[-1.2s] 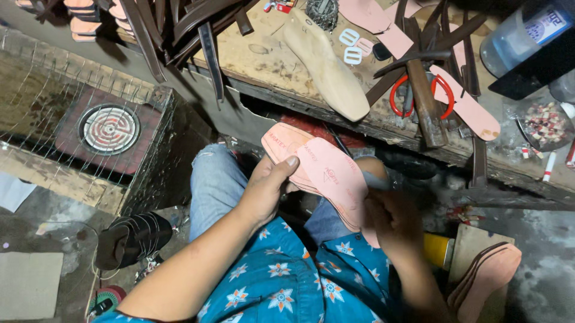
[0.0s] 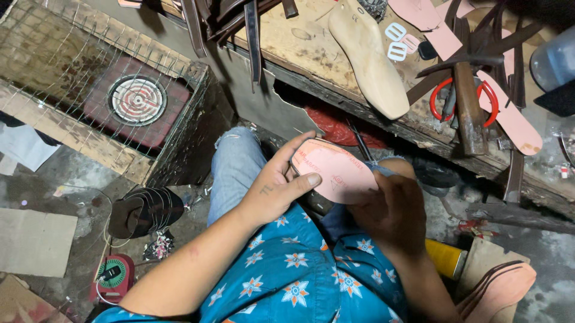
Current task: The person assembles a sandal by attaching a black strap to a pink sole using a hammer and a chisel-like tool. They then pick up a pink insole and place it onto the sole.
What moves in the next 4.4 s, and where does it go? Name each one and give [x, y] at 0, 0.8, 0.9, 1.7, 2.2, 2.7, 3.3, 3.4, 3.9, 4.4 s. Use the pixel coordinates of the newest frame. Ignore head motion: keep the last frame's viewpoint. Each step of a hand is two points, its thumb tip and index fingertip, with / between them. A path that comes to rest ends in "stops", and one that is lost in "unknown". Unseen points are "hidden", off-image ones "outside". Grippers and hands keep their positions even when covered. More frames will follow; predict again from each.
stack of pink insoles: [334, 171] [330, 172] [330, 172] [328, 180] [331, 182] [325, 179] [325, 179] [326, 179] [327, 181] [334, 180]
left hand: [315, 179]/[313, 134] [313, 173]/[315, 138] [313, 173]/[315, 138] [292, 164]/[288, 135] [293, 163]/[289, 136] [295, 164]/[290, 137] [295, 167]/[290, 139] [295, 167]/[290, 139] [299, 170]/[294, 142] [311, 177]/[304, 133]
right hand: [355, 201]/[376, 172] [347, 207]/[369, 171] [347, 207]/[370, 171] [360, 228]/[380, 198] [390, 216]/[395, 203] [365, 204]/[359, 203] [367, 202]/[360, 200] [373, 199]/[364, 197] [369, 199]/[361, 197] [375, 209]/[384, 187]

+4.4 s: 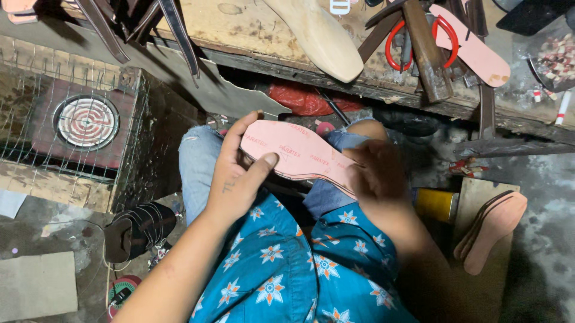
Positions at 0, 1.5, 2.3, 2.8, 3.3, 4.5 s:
stack of pink insoles: [300, 157] [296, 161] [302, 159] [317, 154] [311, 155] [308, 163]
single pink insole: hidden [512, 228] outside [500, 236] stops
left hand: [274, 160]/[257, 115] [250, 159]/[241, 118] [256, 153]/[250, 116] [279, 156]/[265, 114] [275, 154]/[267, 119] [263, 152]/[256, 127]
right hand: [350, 177]/[354, 152] [497, 209]/[506, 220] [495, 218]/[512, 225] [344, 189]/[362, 158] [339, 187]/[353, 153] [348, 197]/[358, 164]

